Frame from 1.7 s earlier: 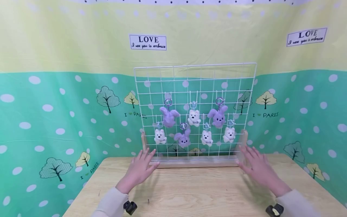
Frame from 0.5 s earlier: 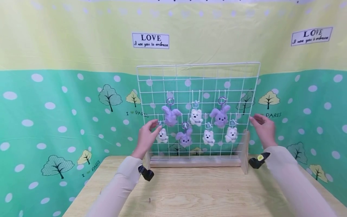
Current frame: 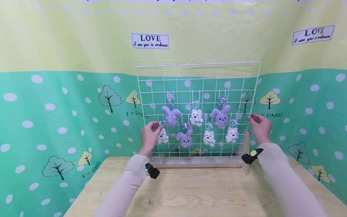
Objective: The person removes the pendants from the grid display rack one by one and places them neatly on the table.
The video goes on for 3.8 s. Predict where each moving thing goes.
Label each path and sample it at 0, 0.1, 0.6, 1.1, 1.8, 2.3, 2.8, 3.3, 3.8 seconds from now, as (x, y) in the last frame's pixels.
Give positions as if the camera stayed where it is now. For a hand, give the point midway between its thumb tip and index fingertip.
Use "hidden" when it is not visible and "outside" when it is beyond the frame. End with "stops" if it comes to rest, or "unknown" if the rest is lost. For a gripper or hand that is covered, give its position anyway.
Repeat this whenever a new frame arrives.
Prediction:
white plush bear pendant: (163, 136) (163, 136) (163, 136) (161, 137) (163, 167) (167, 191) (171, 188) stops
left hand: (159, 125) (159, 125) (157, 125) (156, 125) (158, 156) (164, 178) (170, 175) (168, 175) (161, 144)

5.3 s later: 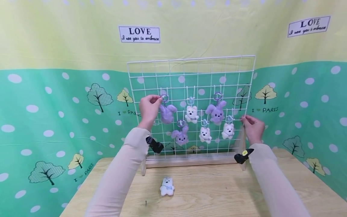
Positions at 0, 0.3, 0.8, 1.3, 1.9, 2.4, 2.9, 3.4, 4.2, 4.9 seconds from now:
purple plush bunny pendant: (167, 114) (164, 112) (164, 125) (162, 150) (143, 177) (133, 192) (145, 193) (150, 187) (150, 187) (157, 180)
left hand: (159, 97) (155, 94) (156, 105) (153, 132) (136, 161) (126, 178) (137, 180) (146, 174) (146, 174) (160, 142)

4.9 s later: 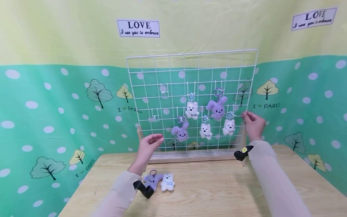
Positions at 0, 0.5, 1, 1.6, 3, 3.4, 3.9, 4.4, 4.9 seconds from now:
purple plush bunny pendant: (182, 133) (182, 133) (182, 133) (182, 133) (183, 140) (185, 154) (189, 178) (185, 193) (184, 185)
left hand: (160, 138) (171, 124) (176, 120) (176, 119) (177, 124) (179, 139) (182, 164) (179, 179) (180, 172)

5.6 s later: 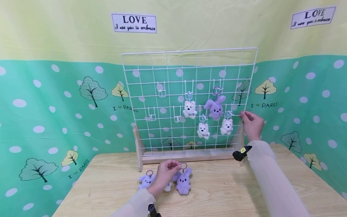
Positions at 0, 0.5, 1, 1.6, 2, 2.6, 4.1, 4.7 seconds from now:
left hand: (179, 167) (178, 168) (178, 169) (181, 157) (179, 129) (186, 100) (188, 95) (191, 97)

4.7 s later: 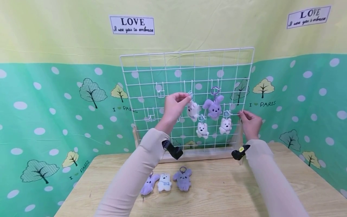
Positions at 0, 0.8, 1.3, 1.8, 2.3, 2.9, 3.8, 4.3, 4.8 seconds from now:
white plush bear pendant: (193, 111) (194, 147) (198, 175) (197, 193) (201, 188) (199, 183) (199, 180) stops
left hand: (189, 97) (191, 135) (194, 165) (193, 183) (198, 176) (195, 171) (196, 155) (198, 123) (200, 119)

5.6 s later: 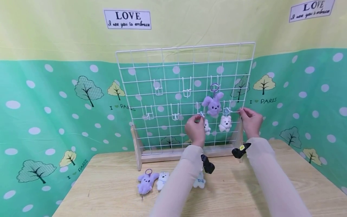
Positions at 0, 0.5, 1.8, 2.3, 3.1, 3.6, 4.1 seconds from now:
white plush bear pendant: (207, 127) (206, 127) (205, 134) (205, 156) (205, 202) (201, 213) (201, 208)
left hand: (201, 116) (201, 116) (201, 121) (199, 142) (198, 188) (195, 204) (198, 192)

